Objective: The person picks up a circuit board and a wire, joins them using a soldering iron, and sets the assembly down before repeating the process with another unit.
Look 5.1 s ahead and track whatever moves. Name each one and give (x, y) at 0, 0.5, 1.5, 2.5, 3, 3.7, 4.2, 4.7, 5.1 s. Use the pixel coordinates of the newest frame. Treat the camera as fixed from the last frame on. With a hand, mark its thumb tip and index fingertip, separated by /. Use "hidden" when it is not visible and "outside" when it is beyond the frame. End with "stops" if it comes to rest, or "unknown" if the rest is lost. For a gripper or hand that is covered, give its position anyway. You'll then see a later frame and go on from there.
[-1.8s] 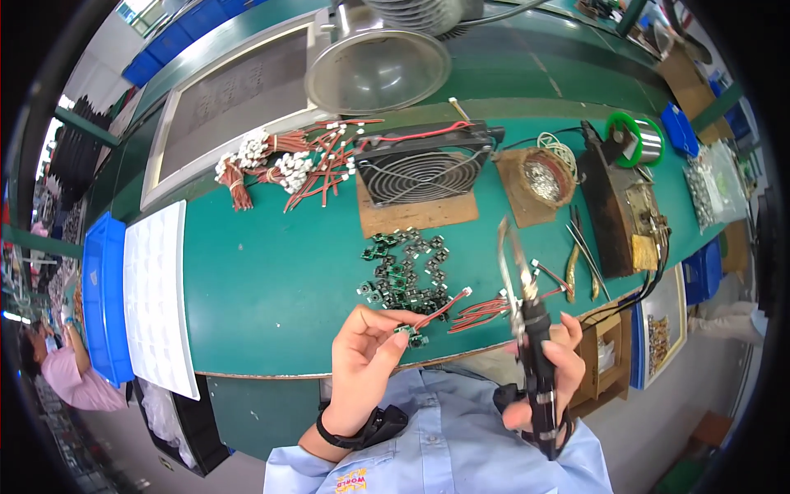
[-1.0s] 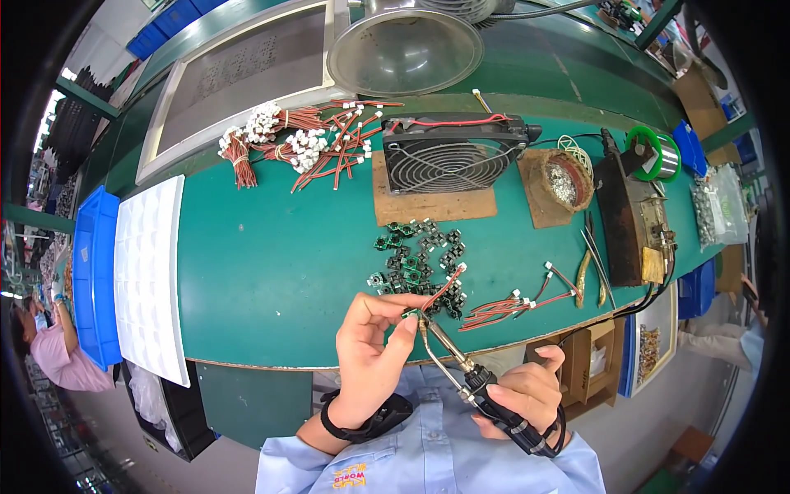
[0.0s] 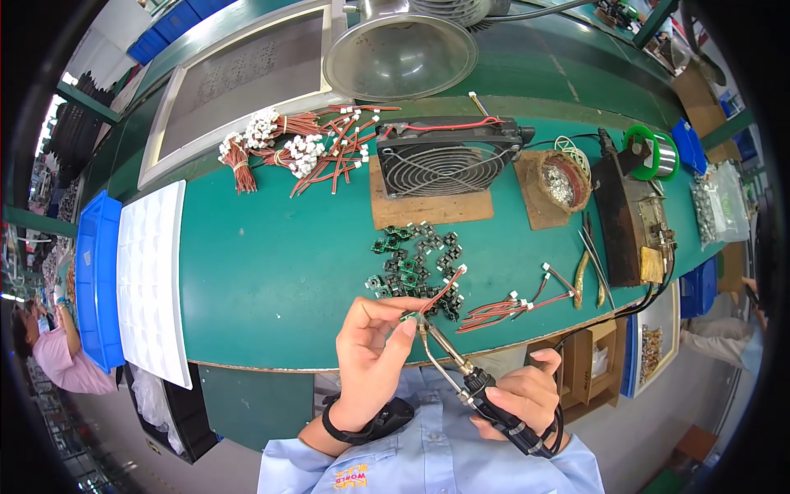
black soldering iron: (481, 385) (485, 386) (502, 304) (495, 308) (487, 307) (475, 317) stops
small green circuit board: (411, 319) (409, 318) (364, 335) (420, 353) (421, 360) stops
red and black wire with white plug: (443, 290) (440, 287) (393, 301) (452, 341) (449, 350) (432, 358) stops
left hand: (413, 324)/(400, 318) (408, 319)/(397, 318) (356, 333)/(345, 330) (418, 360)/(416, 333) (410, 361)/(428, 342) (408, 356)/(423, 345) (408, 360)/(424, 345) stops
right hand: (473, 413)/(481, 393) (480, 412)/(494, 390) (497, 331)/(493, 320) (453, 362)/(491, 346) (444, 377)/(484, 351) (438, 384)/(474, 364) (444, 383)/(471, 363) unknown

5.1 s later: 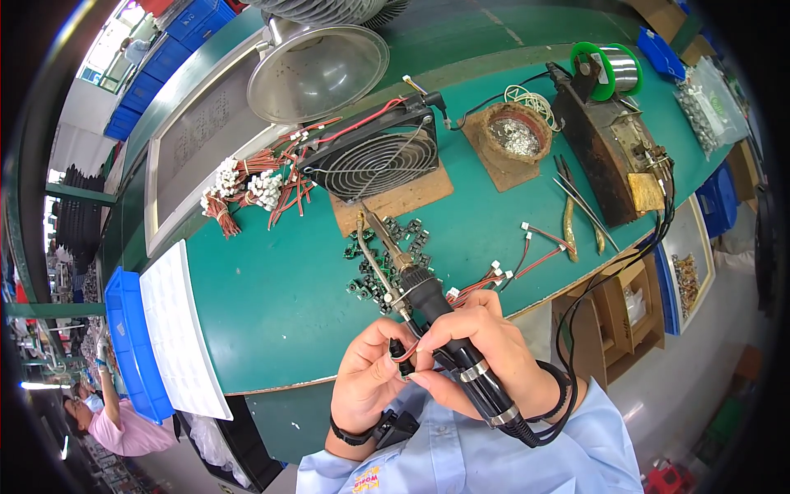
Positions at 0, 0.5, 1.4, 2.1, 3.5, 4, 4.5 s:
left hand: (386, 358)/(403, 337) (389, 360)/(407, 341) (390, 360)/(402, 340) (383, 372)/(397, 349) (381, 372)/(394, 355) (388, 369)/(401, 356) (394, 372)/(395, 361)
right hand: (424, 370)/(420, 343) (424, 375)/(430, 345) (422, 375)/(431, 347) (415, 382)/(429, 356) (417, 382)/(431, 358) (423, 380)/(432, 355) (431, 370)/(434, 349)

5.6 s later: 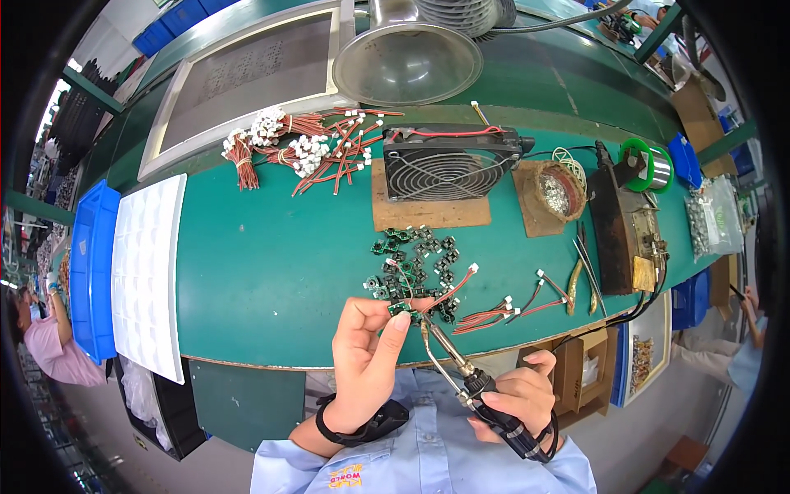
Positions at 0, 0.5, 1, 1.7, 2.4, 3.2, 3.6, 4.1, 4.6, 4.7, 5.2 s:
black soldering iron: (480, 388) (480, 385) (478, 387) (568, 337) (573, 329) (576, 332) (580, 302) (516, 385) (476, 401) stops
small green circuit board: (405, 311) (407, 311) (406, 312) (395, 313) (400, 327) (437, 371) (415, 378) (396, 331) (385, 332) stops
red and black wire with white plug: (406, 280) (409, 280) (408, 281) (410, 289) (421, 306) (460, 354) (433, 363) (400, 305) (385, 302) stops
red and black wire with white plug: (452, 290) (453, 292) (454, 292) (457, 304) (463, 329) (490, 397) (475, 392) (445, 318) (433, 314) stops
left hand: (400, 316)/(395, 311) (404, 317)/(398, 311) (402, 318)/(396, 312) (388, 314)/(390, 311) (387, 324)/(395, 317) (429, 370)/(421, 362) (412, 375)/(405, 371) (393, 334)/(387, 331) (385, 337)/(374, 334) (382, 337)/(374, 334) (390, 340)/(373, 338)
right hand: (468, 415)/(479, 397) (470, 413)/(478, 394) (468, 414)/(478, 397) (536, 354)/(567, 328) (549, 339)/(572, 320) (551, 357)/(575, 331) (564, 314)/(594, 283) (512, 412)/(546, 376) (462, 434)/(479, 413) (463, 432)/(477, 413) (461, 436)/(482, 408)

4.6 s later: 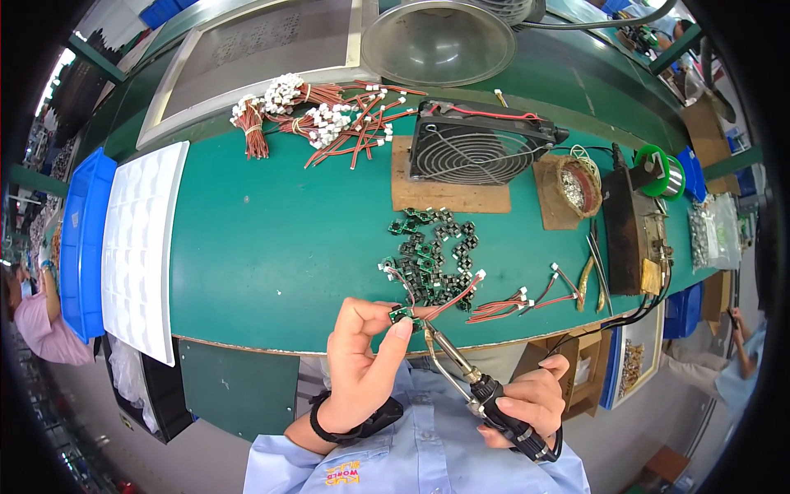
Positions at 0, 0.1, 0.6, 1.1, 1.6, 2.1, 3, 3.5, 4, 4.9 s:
black soldering iron: (489, 393) (486, 391) (488, 392) (496, 401) (583, 271) (570, 270) (645, 349) (628, 361) (638, 376) (632, 344)
small green circuit board: (404, 317) (402, 317) (407, 320) (404, 321) (401, 338) (296, 274) (283, 269) stops
red and black wire with white plug: (406, 285) (405, 285) (408, 286) (407, 288) (423, 316) (296, 246) (285, 239) stops
red and black wire with white plug: (454, 300) (453, 300) (457, 301) (455, 301) (470, 337) (332, 255) (321, 251) stops
left hand: (401, 323)/(390, 320) (399, 323)/(390, 319) (406, 326)/(389, 323) (402, 325)/(390, 322) (391, 329)/(395, 331) (290, 277)/(283, 267) (356, 296)/(357, 288) stops
right hand: (472, 427)/(494, 405) (472, 424)/(492, 405) (471, 429)/(497, 400) (480, 432)/(505, 404) (562, 275)/(588, 252) (551, 281)/(571, 262) (645, 368)/(649, 350) (621, 369)/(639, 362) (637, 395)/(641, 382) (647, 367)/(635, 348)

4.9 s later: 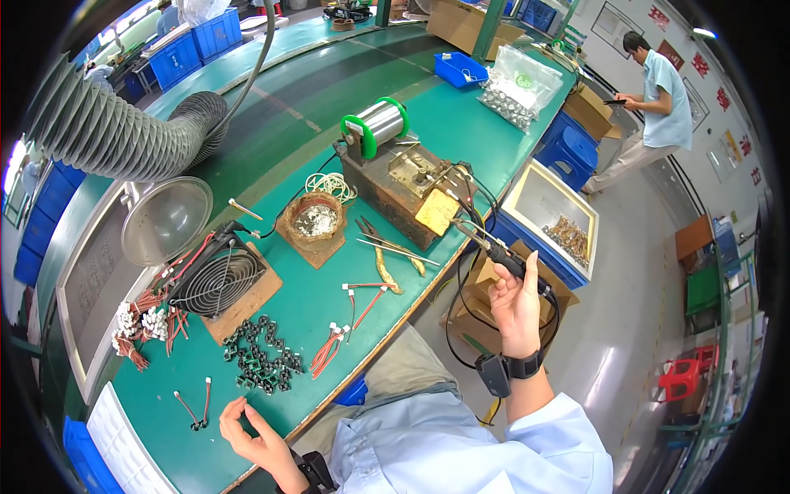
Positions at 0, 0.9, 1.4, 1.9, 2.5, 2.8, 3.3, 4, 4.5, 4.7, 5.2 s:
black soldering iron: (501, 254) (517, 319) (463, 307) (389, 280) (381, 289) (363, 341) (339, 365) (353, 313) (305, 354) (295, 362) (291, 368)
red and black wire with white plug: (367, 309) (367, 309) (367, 309) (367, 309) (360, 314) (341, 383) (339, 403) (351, 365) (320, 409) (314, 415) (316, 418)
right hand: (536, 255)/(508, 255) (543, 348)/(532, 318) (456, 325)/(458, 292) (380, 311)/(374, 293) (388, 310)/(376, 306) (375, 377)/(355, 369) (357, 405)/(332, 391) (352, 369)/(357, 338) (323, 416)/(316, 379) (315, 425)/(307, 390) (313, 432)/(303, 397)

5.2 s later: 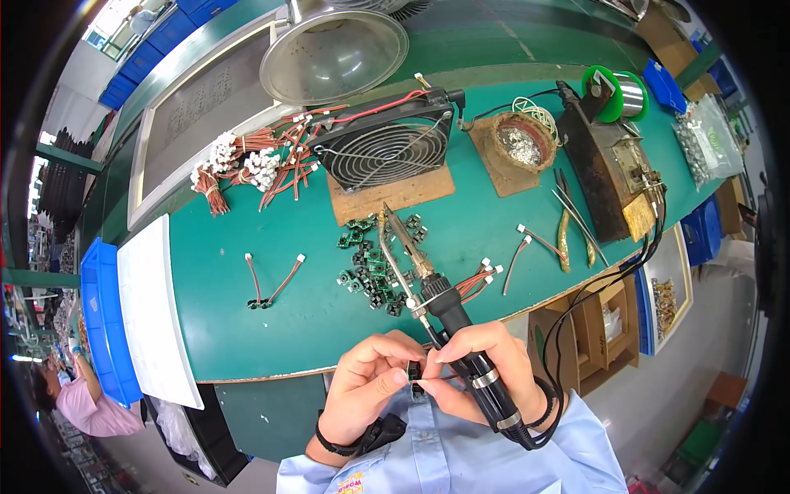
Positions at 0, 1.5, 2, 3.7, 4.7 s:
black soldering iron: (444, 303) (517, 302) (475, 379) hidden (566, 306)
small green circuit board: (415, 378) (395, 341) (382, 324) hidden (386, 334)
red and black wire with white plug: (444, 377) (425, 308) (404, 292) hidden (416, 300)
left hand: (401, 374)/(412, 357) (390, 341)/(379, 336) (384, 330)/(369, 322) unknown
right hand: (421, 385)/(448, 349) (466, 375)/(496, 323) (470, 409)/(472, 390) unknown

